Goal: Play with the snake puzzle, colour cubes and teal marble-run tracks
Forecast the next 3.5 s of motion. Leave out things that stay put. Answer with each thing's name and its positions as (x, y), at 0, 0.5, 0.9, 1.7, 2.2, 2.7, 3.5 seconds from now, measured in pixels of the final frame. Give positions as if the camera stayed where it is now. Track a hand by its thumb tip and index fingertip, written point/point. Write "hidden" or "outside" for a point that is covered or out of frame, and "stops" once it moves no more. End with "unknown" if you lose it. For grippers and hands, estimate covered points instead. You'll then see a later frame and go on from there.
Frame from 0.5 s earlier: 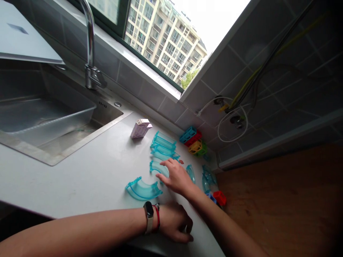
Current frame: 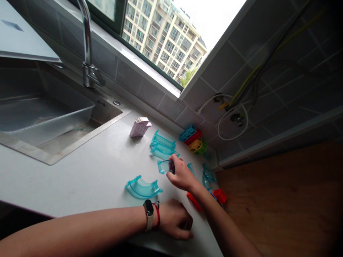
teal curved track: (144, 189) (151, 171) (164, 163) stops
teal curved track: (165, 166) (157, 176) (169, 176) (205, 171) (197, 220) (199, 220) (202, 223)
teal curved track: (191, 168) (191, 168) (191, 168) (216, 169) (229, 237) outside outside
left hand: (191, 240)/(188, 233) (190, 236)/(187, 232) (191, 230)/(189, 229) (189, 204)/(184, 205) (186, 252)/(178, 244) (182, 241)/(176, 237) (212, 249)/(216, 232)
right hand: (169, 174)/(167, 167) (164, 176)/(160, 173) (172, 172)/(172, 169) (209, 166)/(207, 168) (205, 219)/(203, 218) (209, 223)/(205, 221) (205, 209)/(197, 208)

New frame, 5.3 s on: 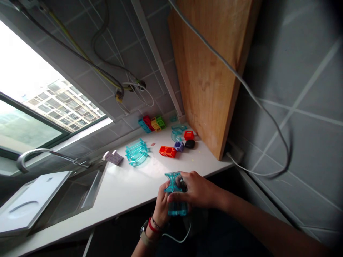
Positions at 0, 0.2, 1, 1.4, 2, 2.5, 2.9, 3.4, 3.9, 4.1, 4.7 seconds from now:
orange two-cube block: (168, 152) (168, 152) (168, 152) (168, 152) (168, 152) (168, 152) (168, 152) (168, 152) (168, 152) (168, 152) (165, 161)
teal curved track: (173, 193) (172, 192) (170, 192) (172, 193) (176, 179) (141, 168) (139, 166) (137, 169) stops
teal curved track: (178, 194) (179, 193) (176, 194) (177, 195) (179, 181) (142, 170) (140, 168) (138, 170) stops
blue-purple cube: (179, 146) (179, 146) (179, 146) (179, 146) (179, 146) (179, 146) (179, 146) (179, 146) (179, 146) (179, 149) (174, 157)
teal curved track: (175, 136) (175, 136) (175, 136) (175, 136) (175, 136) (175, 136) (175, 136) (175, 136) (175, 136) (175, 136) (171, 143)
left hand: (173, 190)/(171, 186) (176, 186)/(174, 185) (171, 189)/(174, 192) (170, 182)/(173, 195) (161, 184)/(171, 171) (140, 172)/(137, 167) (138, 167)/(130, 164) (137, 173)/(134, 181) (139, 172)/(138, 180) (139, 172)/(139, 180) (150, 174)/(150, 168)
right hand: (169, 201)/(177, 190) (169, 198)/(177, 188) (165, 199)/(175, 190) (167, 199)/(177, 190) (172, 189)/(177, 177) (180, 189)/(172, 174) (186, 185)/(181, 174) (184, 181)/(181, 173) (175, 149)/(176, 146) (164, 152)/(164, 149) (159, 166)/(159, 157)

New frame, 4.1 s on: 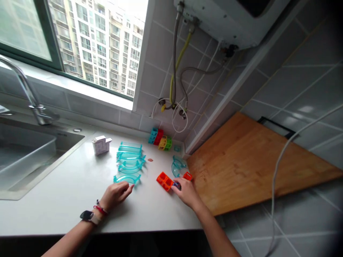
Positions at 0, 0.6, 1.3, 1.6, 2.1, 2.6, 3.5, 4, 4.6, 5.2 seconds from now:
orange two-cube block: (165, 181) (160, 189) (158, 200) (149, 205) (145, 206) (144, 206) (144, 204) (146, 205) (133, 197) (182, 167)
single orange cube: (188, 176) (188, 176) (188, 176) (188, 176) (186, 177) (178, 182) (154, 195) (168, 202) (165, 200) (199, 177)
blue-purple cube: (176, 185) (170, 191) (161, 187) stops
teal curved track: (175, 170) (171, 173) (163, 175) stops
left hand: (132, 187)/(125, 196) (146, 198)/(146, 190) (151, 208)/(153, 195) (145, 216)/(147, 203) (142, 219)/(142, 205) (141, 219)/(142, 207) (144, 218)/(142, 205) (143, 220)/(144, 207) (132, 195)/(140, 198) (189, 170)/(188, 163)
right hand: (173, 185)/(172, 180) (161, 196)/(163, 185) (158, 212)/(160, 195) (167, 208)/(165, 197) (188, 174)/(190, 170) unknown

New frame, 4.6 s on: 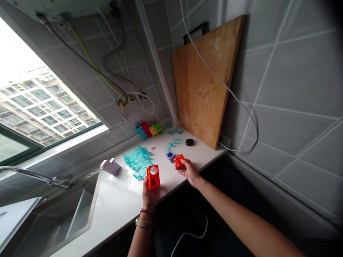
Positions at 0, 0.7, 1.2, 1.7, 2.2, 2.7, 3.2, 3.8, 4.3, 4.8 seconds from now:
orange two-cube block: (153, 177) (163, 127) (165, 126) (165, 129) (169, 129) (167, 130) (169, 130) (169, 131) (169, 135) (173, 137)
single orange cube: (180, 162) (180, 125) (178, 124) (183, 126) (183, 125) (182, 126) (182, 130) (180, 132) (181, 135) (179, 137)
left hand: (146, 174)/(157, 173) (159, 126)/(159, 124) (164, 124)/(164, 124) (161, 124)/(169, 125) (167, 127)/(167, 125) (165, 126)/(169, 127) (167, 128)/(168, 126) (171, 134)/(168, 127) (172, 141)/(170, 128) (173, 140)/(173, 129)
right hand: (182, 160)/(180, 162) (182, 124)/(180, 123) (181, 122)/(176, 122) (186, 123)/(181, 126) (183, 125)/(183, 123) (182, 126)/(182, 125) (187, 125)/(180, 130) (184, 127)/(174, 132) (182, 132)/(175, 135) (178, 141)/(176, 129)

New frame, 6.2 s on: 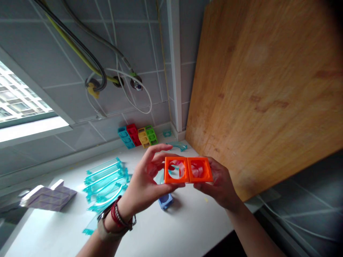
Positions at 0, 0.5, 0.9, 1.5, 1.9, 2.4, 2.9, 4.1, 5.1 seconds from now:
orange two-cube block: (188, 170) (187, 158) (184, 156) (184, 156) (190, 171) (182, 177) (183, 176) (179, 177) (94, 154)
single orange cube: hidden (190, 176) (187, 176) (185, 176) (156, 155) (157, 157) (168, 157) (173, 154) (92, 139)
left hand: (182, 186)/(172, 151) (183, 173)/(174, 150) (182, 167)/(172, 150) (179, 166)/(172, 146) (163, 157)/(157, 139) (154, 161)/(163, 144) (168, 166)/(175, 144) (180, 169)/(173, 149) (94, 136)/(98, 135)
right hand: (191, 187)/(193, 162) (194, 169)/(191, 157) (191, 173)/(188, 155) (191, 170)/(188, 158) (195, 169)/(187, 163) (185, 179)/(179, 162) (182, 173)/(178, 161) (180, 175)/(177, 159) (211, 219)/(218, 225)

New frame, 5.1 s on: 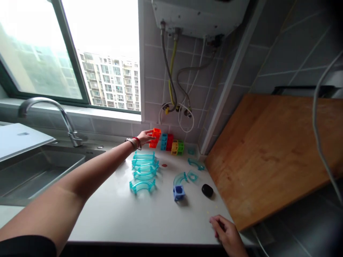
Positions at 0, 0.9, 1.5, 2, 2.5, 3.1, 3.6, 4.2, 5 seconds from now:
left hand: (157, 132)/(157, 132) (159, 140)/(156, 138) (159, 140)/(157, 138) (161, 144)/(157, 131) (163, 139)/(162, 135) (165, 142)/(162, 131) (165, 208)/(167, 208) (148, 224)/(148, 228) (146, 225)/(146, 229)
right hand: (210, 218)/(213, 230) (210, 215)/(215, 229) (211, 216)/(215, 230) (212, 217)/(216, 229) (212, 216)/(215, 228) (212, 212)/(214, 224) (212, 212)/(213, 223) (204, 209)/(205, 210) (174, 195)/(176, 187)

